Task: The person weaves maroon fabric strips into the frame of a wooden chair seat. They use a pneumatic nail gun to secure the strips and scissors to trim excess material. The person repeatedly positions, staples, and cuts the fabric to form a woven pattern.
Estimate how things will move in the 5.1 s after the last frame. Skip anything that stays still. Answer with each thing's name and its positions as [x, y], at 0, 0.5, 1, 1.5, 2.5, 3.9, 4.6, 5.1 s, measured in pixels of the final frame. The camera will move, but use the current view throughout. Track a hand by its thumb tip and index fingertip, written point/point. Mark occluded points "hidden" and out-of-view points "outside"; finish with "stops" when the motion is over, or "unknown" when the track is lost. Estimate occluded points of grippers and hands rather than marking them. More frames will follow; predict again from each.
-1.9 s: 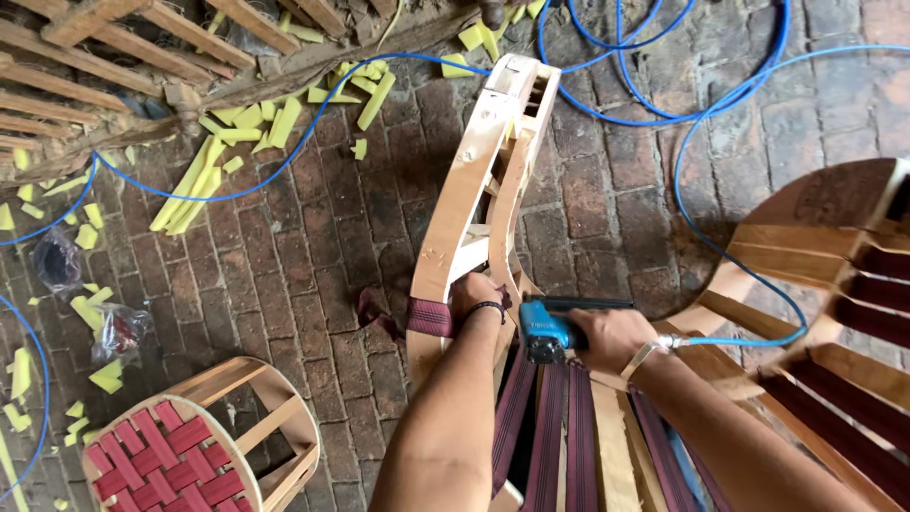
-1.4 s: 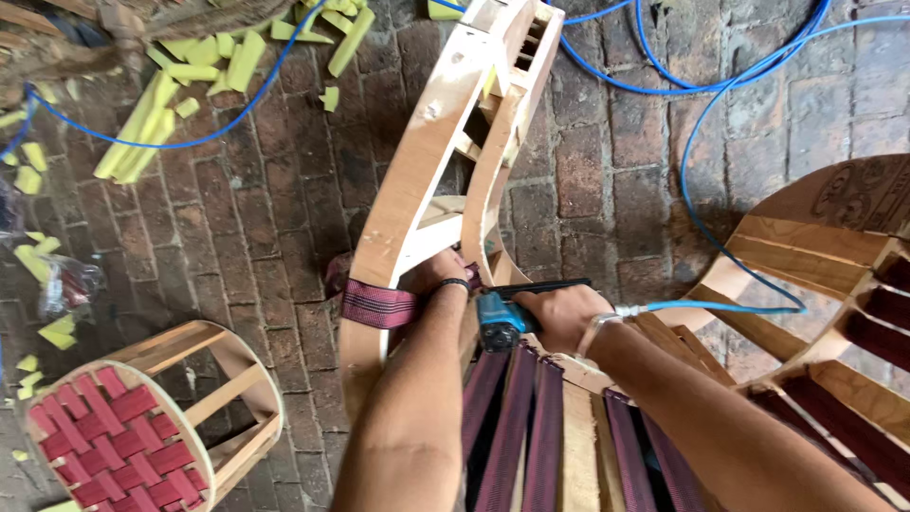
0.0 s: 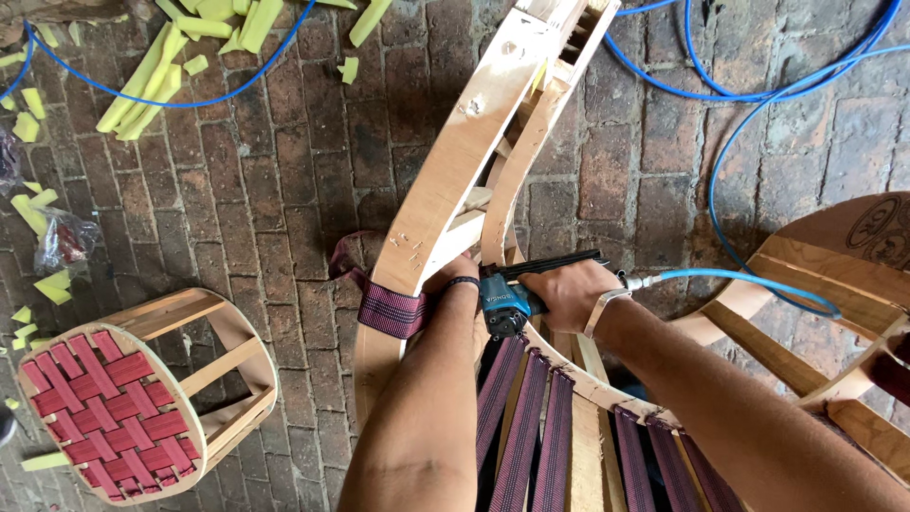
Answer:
curved wooden chair frame: [597, 395] [597, 395] [597, 395] [597, 395] [590, 418] [587, 441] [571, 404] [499, 175]
blue pneumatic nail gun: [515, 296] [511, 303] [513, 303] [555, 362] [567, 369] [492, 398] [476, 68] hidden
long maroon fabric strip: [387, 307] [386, 306] [385, 295] [363, 306] [318, 326] [332, 309] [298, 294] [294, 267]
left hand: [454, 236]/[461, 245] [461, 239]/[463, 244] [462, 244]/[455, 244] [482, 303]/[458, 317] [386, 332]/[375, 364] [376, 314]/[387, 328] [441, 269]/[396, 252] [441, 264]/[399, 246]
right hand: [545, 308]/[524, 278] [540, 320]/[540, 297] [540, 322]/[537, 302] [572, 387]/[562, 344] [581, 409]/[590, 385] [521, 432]/[519, 401] [532, 191]/[528, 29] unknown

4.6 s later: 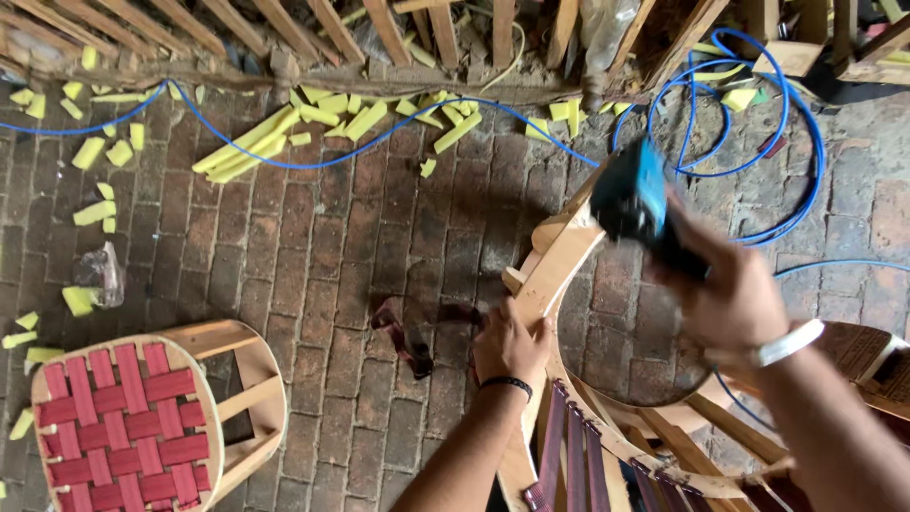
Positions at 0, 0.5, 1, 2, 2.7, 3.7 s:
curved wooden chair frame: [611, 441] [567, 262] [567, 256] [606, 449] [635, 503] [619, 449]
blue pneumatic nail gun: [647, 210] outside outside hidden hidden hidden
large brass-handled scissors: hidden outside outside [595, 441] [528, 500] [633, 316]
long maroon fabric strip: [434, 320] [429, 301] [422, 294] [430, 328] [445, 367] [442, 341]
left hand: [547, 316]/[509, 301] [544, 313]/[509, 298] [545, 314]/[509, 298] [539, 320]/[508, 300] [486, 361]/[475, 352] [540, 272]/[533, 268]
right hand: [659, 268]/[669, 199] outside outside [567, 474]/[574, 505] outside [619, 362]/[609, 359]

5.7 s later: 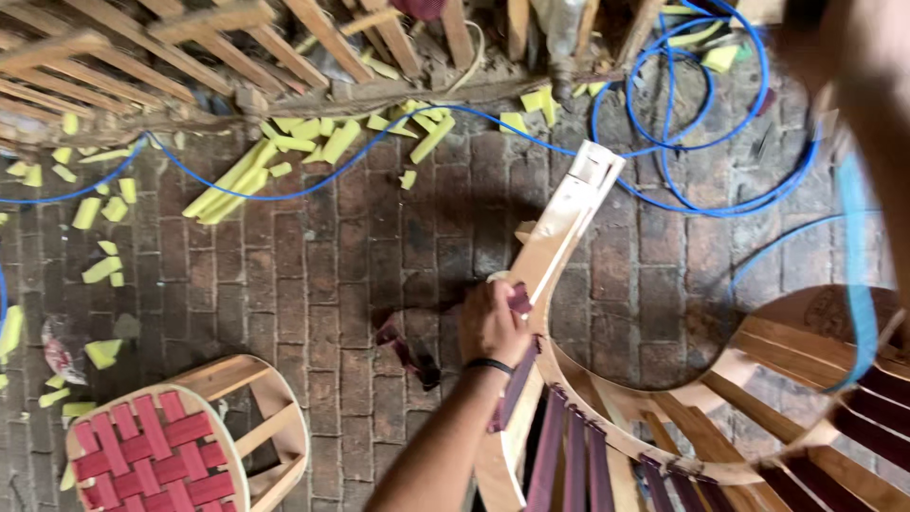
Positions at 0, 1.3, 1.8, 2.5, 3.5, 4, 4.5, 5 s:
curved wooden chair frame: [619, 434] [632, 455] stops
blue pneumatic nail gun: hidden [576, 355] [569, 336] [563, 335] [570, 344] [566, 338] [576, 343] [572, 345]
long maroon fabric strip: [427, 330] [466, 348] [467, 345] [469, 346] [482, 360] stops
left hand: [517, 318]/[512, 299] [525, 331]/[531, 342] [529, 332]/[528, 334] [530, 340]/[528, 332] [527, 401]/[515, 387] [529, 401]/[527, 374] [524, 403]/[526, 383] [538, 401]/[526, 392]
right hand: [760, 73]/[811, 9] [597, 373]/[581, 343] [588, 358]/[575, 329] [589, 347]/[577, 334] [591, 363]/[577, 340] [591, 355]/[576, 336] [597, 359]/[585, 340] [593, 361]/[577, 337]

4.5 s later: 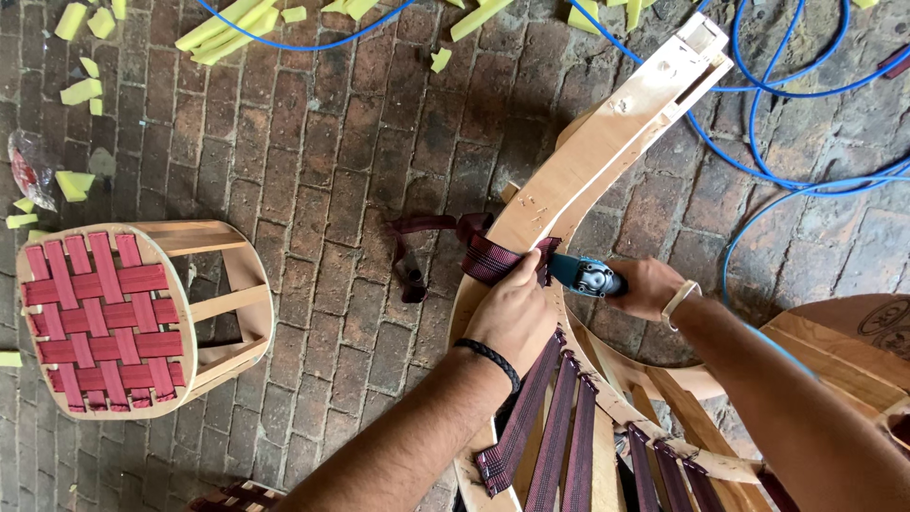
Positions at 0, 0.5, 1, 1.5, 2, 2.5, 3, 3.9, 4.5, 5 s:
blue pneumatic nail gun: [589, 276] [583, 278] [582, 289] [592, 404] [526, 459] [524, 444] [583, 298] [585, 293] [636, 290] [628, 279]
long maroon fabric strip: [483, 256] [481, 258] [481, 255] [476, 251] [458, 244] [483, 266] [459, 262] [396, 252] [405, 238] [423, 224]
left hand: [515, 321]/[523, 299] [534, 321]/[522, 308] [530, 315]/[522, 289] [541, 283]/[540, 256] [526, 284]/[513, 277] [459, 291]/[452, 291] [451, 261]/[454, 271] [456, 265]/[457, 277] [539, 241]/[548, 213] [532, 263]/[544, 201]
right hand: [608, 298]/[600, 275] [602, 299]/[591, 270] [605, 314]/[600, 289] [612, 430]/[603, 383] [552, 501]/[536, 420] [556, 490]/[539, 421] [600, 362]/[611, 348] [587, 352]/[613, 344] [621, 343]/[652, 310] [611, 336]/[651, 273]

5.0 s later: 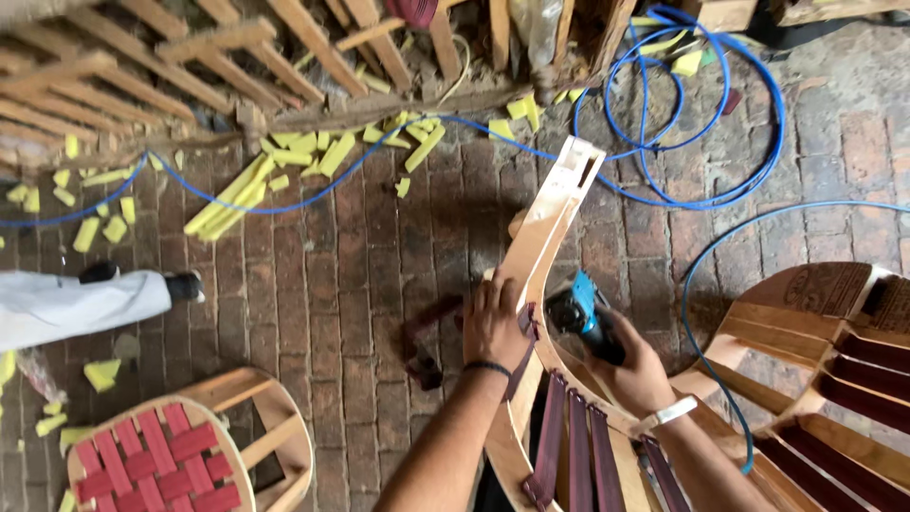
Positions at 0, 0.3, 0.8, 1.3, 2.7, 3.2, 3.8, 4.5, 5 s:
curved wooden chair frame: [626, 427] [633, 432] [643, 404] [545, 276] [643, 433] [642, 461] [642, 461] [701, 457] [715, 463]
blue pneumatic nail gun: [584, 316] [593, 311] [652, 176] outside hidden hidden hidden hidden hidden
large brass-handled scissors: hidden hidden outside outside [555, 446] [509, 442] [506, 411] outside outside
long maroon fabric strip: [434, 320] [434, 316] [431, 320] [434, 278] [482, 327] [467, 341] [468, 336] [433, 319] [442, 309]
left hand: [518, 324]/[511, 280] [527, 316]/[509, 278] [513, 320]/[506, 286] [137, 147]/[141, 145] [473, 316]/[487, 306] [447, 346]/[462, 342] [445, 349]/[459, 344] [456, 328]/[455, 331] [472, 315]/[465, 317]
right hand: [587, 359]/[598, 307] [595, 366]/[609, 306] [660, 236]/[673, 172] outside [576, 487]/outside [508, 468]/[508, 504] [495, 440]/[493, 472] outside outside

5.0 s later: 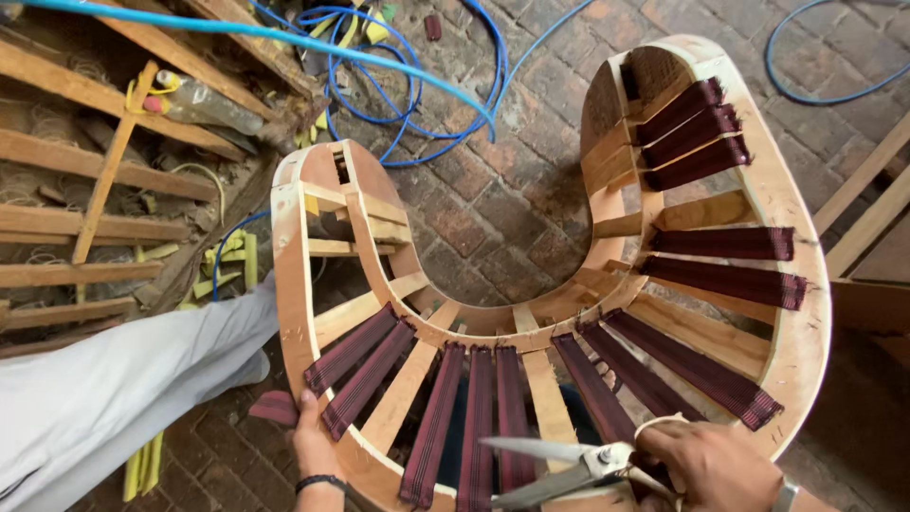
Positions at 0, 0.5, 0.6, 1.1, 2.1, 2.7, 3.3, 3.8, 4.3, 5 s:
curved wooden chair frame: [555, 348] [695, 279] [707, 260] [847, 199] outside outside outside [904, 180] [881, 162] [595, 114]
large brass-handled scissors: [597, 464] [778, 276] [815, 221] outside outside outside outside hidden hidden hidden
long maroon fabric strip: [277, 410] [407, 330] [432, 315] [541, 271] [615, 147] [824, 204] [650, 309] [357, 229] [309, 264] [174, 118]
left hand: [305, 392]/[318, 393] [430, 308]/[440, 312] [453, 295]/[465, 301] [567, 241]/[587, 265] [646, 141]/[651, 139] [857, 178]/[829, 200] [569, 219]/[584, 209] [260, 189]/[290, 184] [199, 203]/[234, 196] [30, 25]/[69, 71]
right hand: [633, 491]/[640, 455] [801, 332]/[800, 297] [839, 280]/[847, 249] [881, 198]/outside outside outside outside [680, 181]/[672, 180] [643, 192]/[635, 194] [408, 103]/[410, 105]

